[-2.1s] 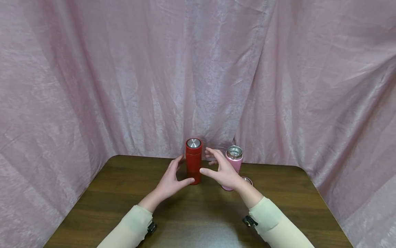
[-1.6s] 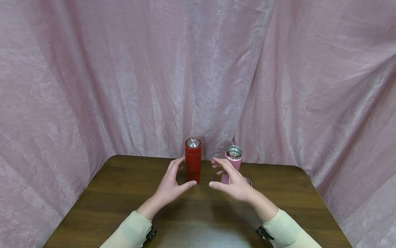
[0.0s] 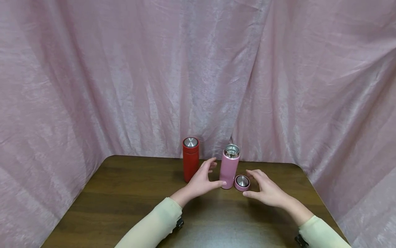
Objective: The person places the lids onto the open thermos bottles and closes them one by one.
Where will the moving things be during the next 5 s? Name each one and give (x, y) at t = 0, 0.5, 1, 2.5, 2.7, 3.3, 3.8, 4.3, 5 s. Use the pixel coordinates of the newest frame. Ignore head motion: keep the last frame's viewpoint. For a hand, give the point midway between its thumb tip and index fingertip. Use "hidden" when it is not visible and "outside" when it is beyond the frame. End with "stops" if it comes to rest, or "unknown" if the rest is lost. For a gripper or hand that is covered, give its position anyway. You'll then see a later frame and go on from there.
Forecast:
pink thermos bottle: (229, 168) (229, 168) (229, 168) (227, 170) (225, 172) (223, 186) (220, 199) (216, 207) (215, 208)
pink thermos lid with steel top: (242, 183) (242, 183) (242, 182) (244, 179) (245, 176) (244, 170) (239, 168) (235, 170) (231, 175)
left hand: (219, 170) (223, 165) (228, 169) (226, 173) (225, 175) (223, 189) (219, 203) (217, 210) (216, 212)
right hand: (242, 181) (241, 181) (239, 182) (239, 179) (240, 177) (238, 171) (235, 170) (230, 172) (225, 177)

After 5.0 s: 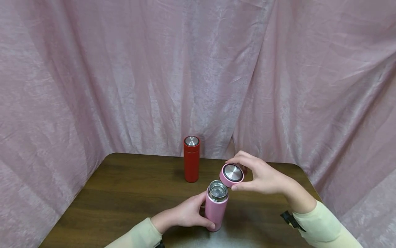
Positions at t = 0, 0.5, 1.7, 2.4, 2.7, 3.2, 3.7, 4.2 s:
pink thermos lid with steel top: (232, 174) (227, 182) (220, 185) (219, 188) stops
right hand: (226, 176) (222, 184) (214, 187) stops

